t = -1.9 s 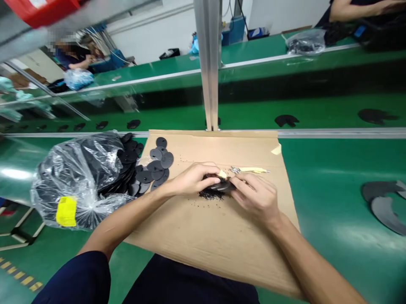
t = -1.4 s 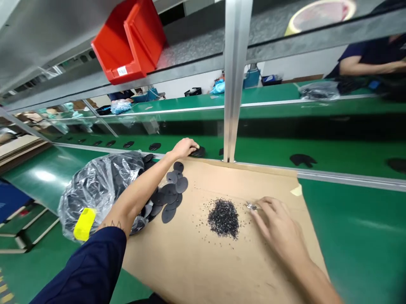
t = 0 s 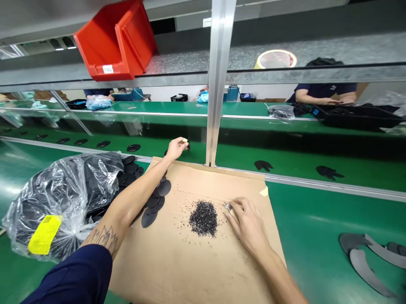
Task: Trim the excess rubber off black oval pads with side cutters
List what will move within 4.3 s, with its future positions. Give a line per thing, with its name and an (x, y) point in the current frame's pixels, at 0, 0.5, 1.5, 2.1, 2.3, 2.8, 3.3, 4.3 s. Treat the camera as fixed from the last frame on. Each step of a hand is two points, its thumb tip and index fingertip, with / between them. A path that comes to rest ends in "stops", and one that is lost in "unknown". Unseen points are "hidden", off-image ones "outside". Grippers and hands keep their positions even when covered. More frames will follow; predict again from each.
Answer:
curved black rubber pad: (187, 147) (212, 216) (206, 220) (201, 220) (203, 221) (201, 219) (202, 220) (197, 221)
black oval disc: hidden hidden (200, 216) (199, 221) (202, 223) (202, 221) (202, 223) (199, 226)
left hand: (193, 140)/(190, 146) (199, 201)/(200, 196) (199, 215)/(202, 201) (201, 218)/(207, 206) (200, 219)/(206, 208) (201, 220)/(207, 207) (204, 226)/(205, 215) (203, 227)/(207, 217)
right hand: (228, 209)/(227, 204) (214, 213)/(216, 212) (207, 220)/(210, 224) (205, 219)/(209, 227) (205, 219)/(209, 228) (204, 220)/(207, 228) (207, 223)/(206, 230) (206, 228)/(198, 223)

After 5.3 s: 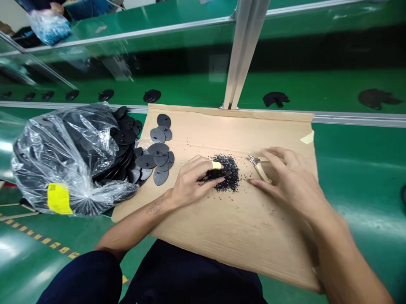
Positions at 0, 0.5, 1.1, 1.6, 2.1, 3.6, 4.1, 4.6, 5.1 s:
yellow-handled side cutters: (260, 166) (246, 186) (245, 187) (246, 187) (248, 183) (250, 188) (247, 188) (250, 182) (265, 191)
curved black rubber pad: (213, 176) (226, 183) (223, 183) (224, 184) (225, 182) (229, 188) (229, 189) (233, 186) (226, 187)
black oval disc: (211, 176) (221, 182) (219, 182) (220, 183) (221, 182) (225, 187) (225, 189) (233, 186) (226, 183)
left hand: (224, 178)/(224, 168) (226, 182)/(226, 173) (226, 187)/(227, 177) (227, 188)/(227, 179) (223, 181)/(223, 175) (222, 184)/(232, 178) (221, 185)/(234, 179) (215, 179)/(228, 175) (231, 171)/(237, 178)
right hand: (247, 175)/(253, 155) (239, 187)/(237, 174) (238, 188)/(236, 174) (241, 187)/(237, 179) (243, 180)/(241, 174) (245, 182)/(239, 175) (253, 179)/(241, 178) (252, 178)/(241, 171) (250, 185)/(244, 183)

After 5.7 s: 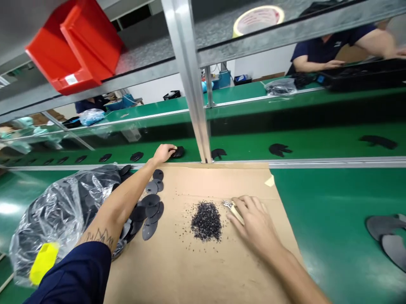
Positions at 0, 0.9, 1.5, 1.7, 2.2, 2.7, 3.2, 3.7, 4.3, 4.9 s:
yellow-handled side cutters: (235, 210) (223, 206) stops
curved black rubber pad: (178, 152) (158, 158) stops
curved black rubber pad: (218, 154) (216, 187) (214, 225) (217, 218) (212, 233) (212, 227) (208, 231) (208, 233) stops
black oval disc: (150, 201) (150, 201) (150, 201) (147, 197) (202, 225) (193, 215) (198, 227) (200, 229) stops
right hand: (230, 208)/(229, 202) (229, 205)/(228, 198) (202, 220)/(207, 218) (206, 212)/(211, 211) (207, 233)/(211, 232) (206, 220)/(213, 222) (201, 226)/(207, 228) (200, 226)/(209, 232) (201, 226)/(208, 233) (202, 227)/(205, 233)

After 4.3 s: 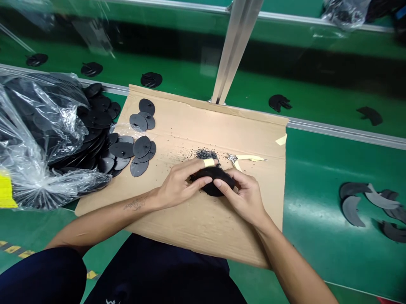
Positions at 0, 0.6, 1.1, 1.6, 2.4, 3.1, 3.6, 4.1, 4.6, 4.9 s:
yellow-handled side cutters: (240, 160) (240, 160) (240, 160) (240, 160) (240, 160) (229, 176) (228, 178) (230, 175) (233, 177) (220, 193)
curved black rubber pad: (214, 181) (214, 181) (209, 180) (209, 186) (203, 176) (202, 171) (205, 174) (202, 174) (205, 173) (210, 174)
black oval disc: (211, 179) (212, 180) (207, 179) (207, 185) (201, 175) (200, 170) (203, 173) (202, 173) (205, 171) (210, 173)
left hand: (211, 178)/(219, 159) (212, 177)/(219, 161) (214, 185)/(217, 172) (212, 186)/(219, 178) (210, 180)/(216, 167) (207, 174)/(210, 165) (209, 179)/(212, 170) (210, 180)/(214, 167) (207, 173)/(206, 164) (203, 173)/(211, 170)
right hand: (215, 176)/(217, 182) (216, 177)/(215, 182) (215, 182)/(211, 183) (217, 185)/(208, 182) (216, 181)/(214, 166) (225, 175)/(222, 164) (221, 178)/(219, 168) (224, 175)/(222, 167) (222, 178)/(223, 168) (226, 182)/(217, 181)

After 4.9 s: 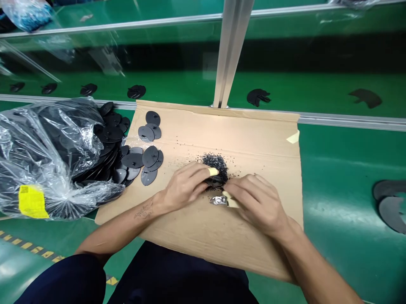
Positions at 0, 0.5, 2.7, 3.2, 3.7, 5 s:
yellow-handled side cutters: (227, 201) (239, 185) hidden hidden (243, 170) (256, 162)
curved black rubber pad: (216, 181) (217, 182) (215, 174) (201, 162) (187, 149) (161, 92)
black oval disc: (214, 181) (215, 181) hidden hidden (187, 149) hidden
left hand: (209, 180)/(217, 176) (206, 179)/(216, 172) (213, 174)/(218, 167) (219, 176)/(221, 169) (188, 141)/(191, 144) (228, 83)/(225, 84)
right hand: (233, 189)/(223, 188) (237, 179)/(230, 174) unknown

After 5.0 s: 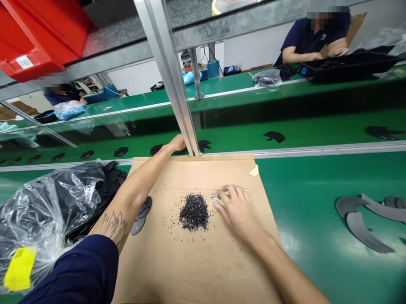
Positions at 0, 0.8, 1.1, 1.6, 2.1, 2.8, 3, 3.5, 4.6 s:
curved black rubber pad: (204, 145) (200, 146) (174, 139) (179, 224) (190, 216) (186, 227) (186, 224) (184, 222) (176, 226)
black oval disc: (142, 165) (142, 165) (142, 165) (142, 165) (154, 163) (192, 220) (192, 219) (191, 221) (184, 228)
left hand: (196, 138)/(196, 138) (206, 141)/(205, 141) (180, 132)/(178, 132) (184, 208)/(184, 204) (148, 163)/(156, 159) (178, 214)/(186, 217) (179, 215)/(185, 217) (187, 219)/(186, 217) (184, 229)/(187, 217)
right hand: (217, 200)/(217, 194) (210, 204)/(207, 191) (213, 200)/(207, 190) (187, 221)/(190, 214) (196, 204)/(199, 203) (189, 216)/(196, 220) (188, 215)/(196, 221) (187, 218)/(191, 223) (192, 225)/(185, 228)

